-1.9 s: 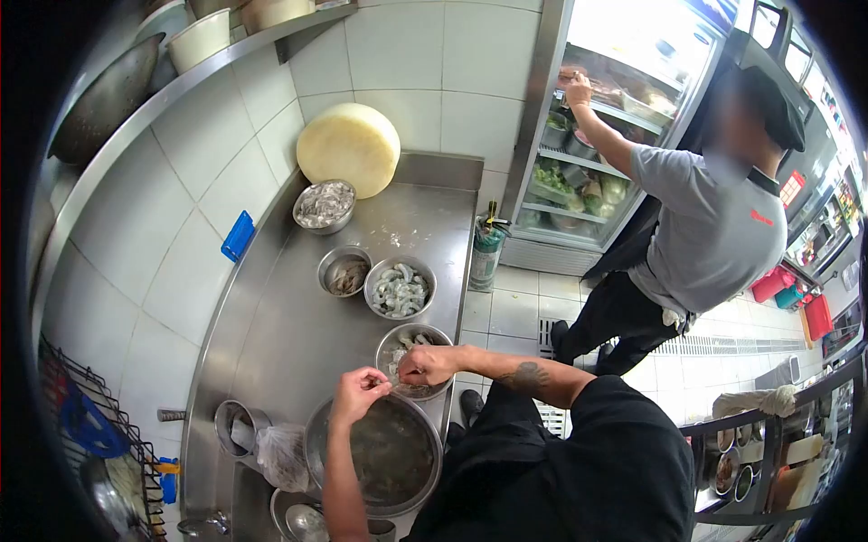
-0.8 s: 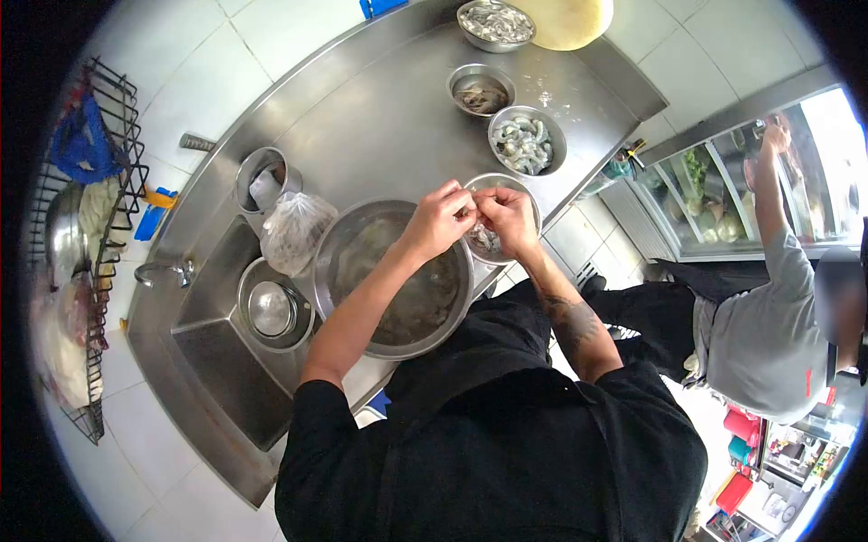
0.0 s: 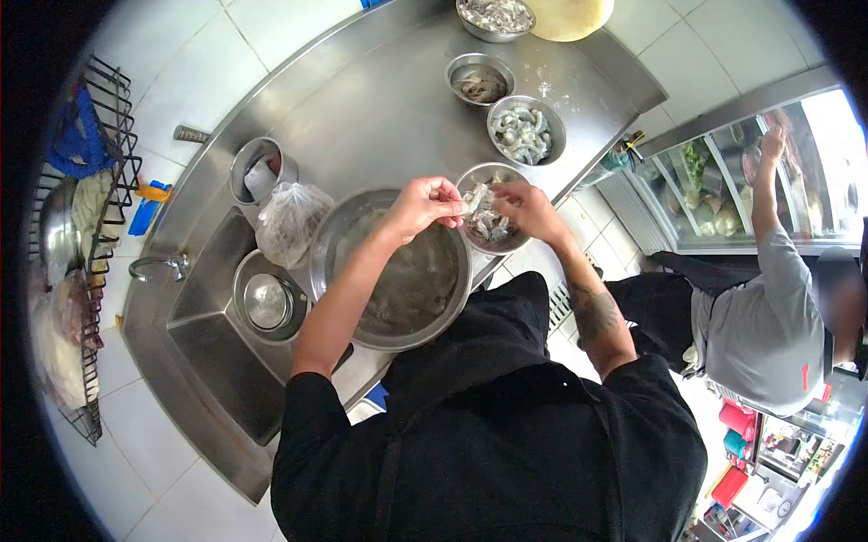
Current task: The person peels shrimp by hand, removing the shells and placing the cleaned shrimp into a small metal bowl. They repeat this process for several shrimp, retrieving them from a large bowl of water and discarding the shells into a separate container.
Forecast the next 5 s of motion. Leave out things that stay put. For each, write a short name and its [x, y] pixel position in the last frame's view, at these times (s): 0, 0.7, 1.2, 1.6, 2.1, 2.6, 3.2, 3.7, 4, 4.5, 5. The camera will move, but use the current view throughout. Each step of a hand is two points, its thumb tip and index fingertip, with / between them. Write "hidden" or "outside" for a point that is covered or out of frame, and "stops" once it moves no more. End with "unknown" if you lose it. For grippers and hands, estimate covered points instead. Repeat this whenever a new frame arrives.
raw shrimp: [473, 202] [481, 211] [490, 209] [504, 205] [495, 209] [525, 162] hidden hidden hidden hidden hidden
raw shrimp: hidden hidden hidden hidden hidden hidden hidden hidden [363, 258] [371, 225] [500, 195]
left hand: [464, 202]/[458, 201] [481, 223]/[469, 214] [476, 224]/[461, 217] [506, 211]/[504, 190] [486, 195]/[488, 198] [508, 199]/[501, 186] [508, 201]/[510, 202] [366, 254]/[366, 237] [361, 259]/[356, 253] [371, 223]/[371, 214] [513, 196]/[502, 193]
right hand: [501, 200]/[495, 180] [481, 207]/[482, 208] [500, 195]/[499, 194] [516, 202]/[511, 197] [502, 210]/[493, 198] [532, 166]/[525, 156] [533, 166]/[527, 158] [470, 212]/[467, 200] [416, 248]/[415, 242] [388, 240]/[386, 224] [500, 202]/[506, 203]

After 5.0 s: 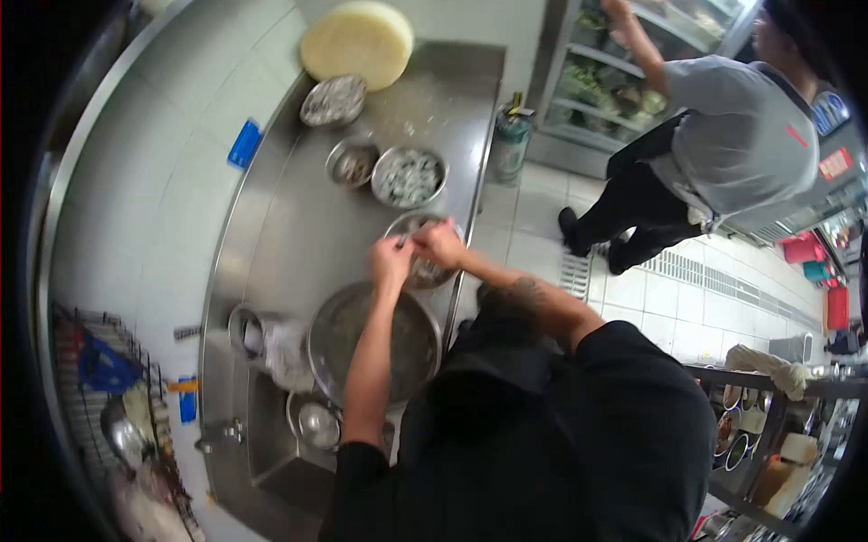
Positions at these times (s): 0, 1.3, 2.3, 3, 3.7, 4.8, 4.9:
raw shrimp: [407, 243] [387, 251] [415, 253] [405, 245] [436, 219] [422, 217] [419, 185]
left hand: [411, 237]/[405, 241] [380, 255]/[374, 255] [419, 262]/[411, 259] [413, 252]/[402, 255] [405, 241]/[400, 246] [408, 247]/[404, 247] [416, 239]/[407, 238]
right hand: [413, 247]/[420, 244] [428, 228]/[431, 229] [416, 248]/[415, 248] [405, 241]/[406, 242] [435, 213]/[431, 213] [424, 213]/[414, 208] [426, 182]/[414, 173]

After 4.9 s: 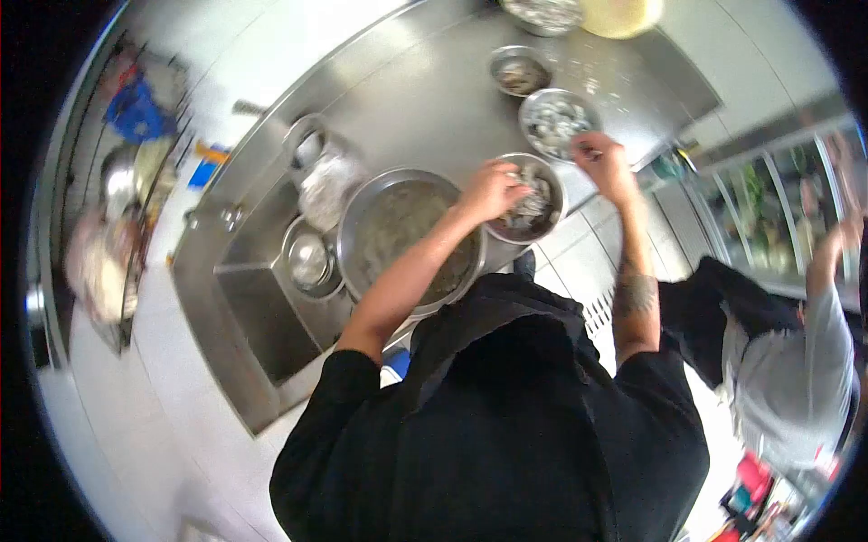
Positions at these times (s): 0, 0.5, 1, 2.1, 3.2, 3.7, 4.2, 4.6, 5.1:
raw shrimp: hidden hidden hidden [375, 208] [483, 177] [507, 169] [501, 194] [552, 171] [509, 188]
left hand: [528, 188]/[520, 180] [387, 235]/[384, 229] [410, 230]/[404, 227] [357, 199]/[364, 187] [482, 173]/[477, 170] [504, 171]/[504, 157] [491, 194]/[495, 187] [484, 178]/[487, 173] [498, 201]/[499, 190]
right hand: [581, 153]/[577, 137] [510, 197]/[509, 190] [448, 241]/[453, 236] [397, 223]/[397, 213] [488, 191]/[499, 196] [516, 193]/[521, 193] [519, 205]/[525, 206] [561, 176]/[552, 182] [516, 182]/[511, 187]

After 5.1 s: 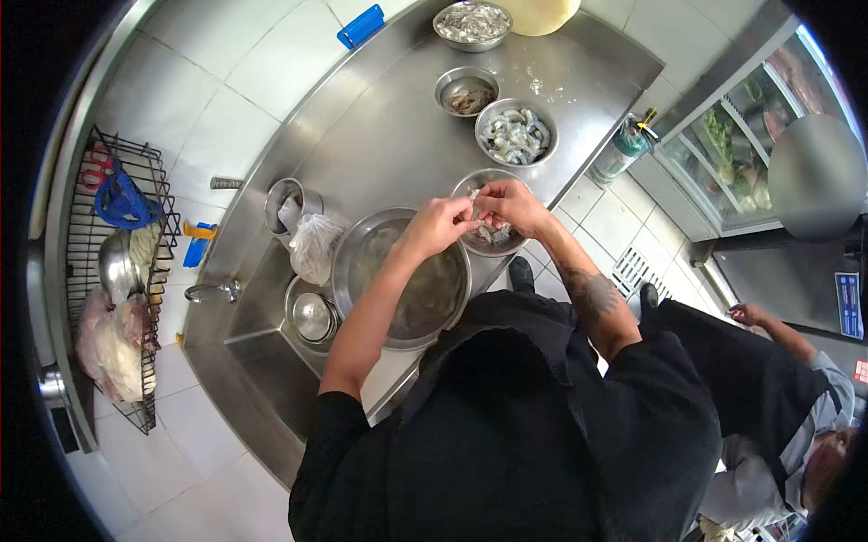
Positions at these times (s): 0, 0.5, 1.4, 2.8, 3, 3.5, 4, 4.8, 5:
raw shrimp: [475, 206] [482, 210] [530, 146] hidden hidden hidden hidden hidden hidden
raw shrimp: hidden hidden hidden [387, 244] [394, 233] [444, 207] [443, 202] [469, 219] [464, 215]
left hand: [468, 221]/[466, 210] [475, 224]/[471, 215] [432, 197]/[430, 178] [387, 243]/[385, 235] [395, 238]/[395, 230] [440, 197]/[434, 191] [443, 205]/[427, 200] [453, 222]/[452, 220] [454, 221]/[452, 218]
right hand: [479, 198]/[476, 205] [483, 209]/[481, 211] [531, 152]/[531, 140] [406, 251]/[411, 247] [407, 240]/[413, 239] [459, 217]/[461, 215] [457, 212]/[460, 205] [486, 210]/[490, 211] [506, 186]/[507, 188]

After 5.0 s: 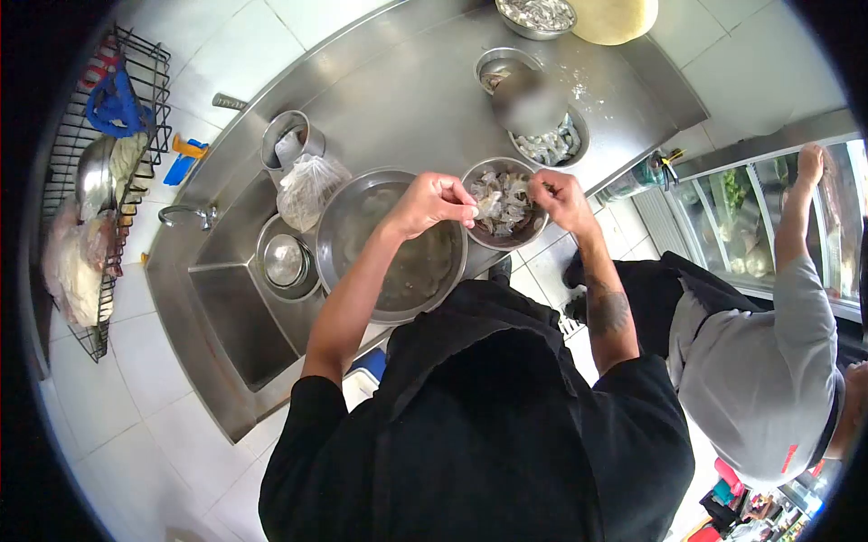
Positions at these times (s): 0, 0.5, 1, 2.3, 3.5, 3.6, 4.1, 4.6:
raw shrimp: [484, 205] [488, 210] [501, 216] [544, 198] hidden hidden hidden hidden
raw shrimp: hidden hidden hidden hidden [378, 213] [381, 206] [389, 197] [442, 178]
left hand: [473, 208]/[471, 203] [484, 219]/[483, 212] [503, 229]/[500, 217] [484, 195]/[471, 195] [384, 213]/[374, 204] [385, 204]/[375, 196] [381, 193]/[382, 194] [442, 180]/[443, 162]
right hand: [533, 186]/[533, 188] [495, 206]/[493, 212] [500, 212]/[506, 217] [546, 201]/[542, 199] [460, 208]/[461, 204] [456, 214]/[458, 211] [408, 214]/[405, 194] [448, 195]/[453, 185]

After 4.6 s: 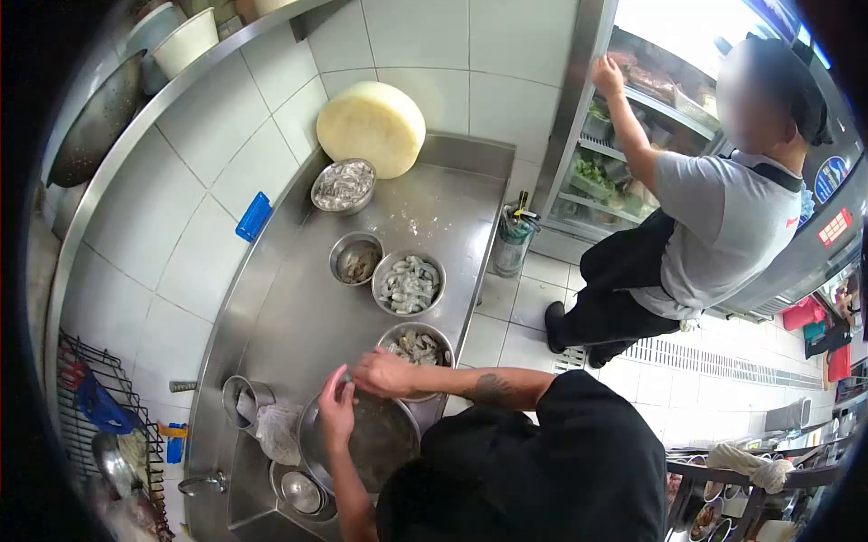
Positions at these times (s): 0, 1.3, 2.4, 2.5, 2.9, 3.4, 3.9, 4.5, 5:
raw shrimp: [349, 378] [374, 371] [386, 372] [389, 375] [395, 375] [406, 365] [389, 357] [417, 312] hidden
left hand: [349, 379]/[342, 366] [368, 376]/[364, 374] [386, 379]/[380, 375] [388, 384]/[381, 374] [395, 389]/[391, 381] [390, 381]/[382, 382] [389, 357]/[392, 355] [339, 407]/[332, 399] [340, 443]/[336, 447]
right hand: [360, 387]/[359, 377] [386, 369]/[388, 365] [384, 369]/[391, 373] [386, 369]/[391, 373] [395, 374]/[397, 374] [412, 355]/[410, 357] [392, 356]/[387, 351] [414, 313]/[413, 303] [374, 414]/[374, 407]

